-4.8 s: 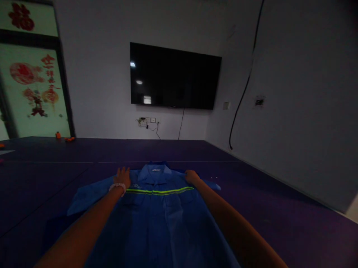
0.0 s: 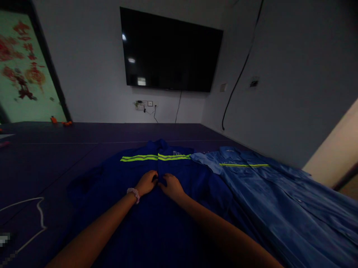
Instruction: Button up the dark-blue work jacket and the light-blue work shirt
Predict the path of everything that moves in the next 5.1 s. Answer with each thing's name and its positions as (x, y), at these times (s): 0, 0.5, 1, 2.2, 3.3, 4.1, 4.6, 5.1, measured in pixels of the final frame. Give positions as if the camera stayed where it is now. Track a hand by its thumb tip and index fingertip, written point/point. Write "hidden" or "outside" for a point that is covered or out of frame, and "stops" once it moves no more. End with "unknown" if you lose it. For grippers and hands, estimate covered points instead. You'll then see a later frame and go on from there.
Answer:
right hand: (159, 184)/(160, 180) (163, 180)/(161, 179) (162, 178)/(162, 178) (164, 178)/(163, 178) (163, 179)/(161, 178) (164, 178)/(163, 179) stops

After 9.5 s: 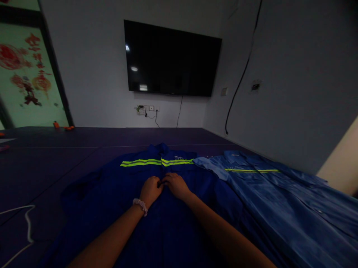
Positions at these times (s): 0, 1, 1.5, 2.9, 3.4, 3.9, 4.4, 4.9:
dark-blue work jacket: (162, 207) (163, 207) (163, 208) (162, 215) stops
left hand: (162, 185)/(161, 189) (162, 185)/(161, 188) (168, 187)/(164, 192) (165, 209)/(164, 216) (164, 213)/(164, 217) (164, 214)/(162, 219) (164, 215)/(164, 218) (170, 222)/(163, 218)
right hand: (166, 184)/(161, 183) (166, 183)/(165, 183) (170, 179)/(166, 179) (166, 219)/(169, 218) (167, 218)/(169, 217) (168, 217)/(169, 218) (169, 217)/(170, 220) (171, 217)/(168, 218)

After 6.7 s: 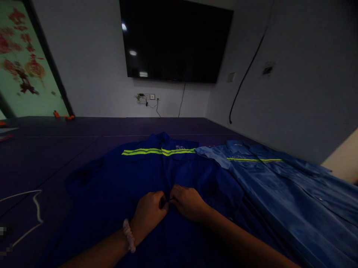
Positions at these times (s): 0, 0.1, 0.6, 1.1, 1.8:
left hand: (166, 204)/(165, 207) (166, 204)/(165, 208) (179, 217)/(169, 228) (179, 254)/(170, 249) (172, 250)/(170, 248)
right hand: (173, 202)/(171, 200) (173, 202)/(170, 200) (175, 192)/(172, 192) (173, 200)/(173, 200) outside/(175, 252)

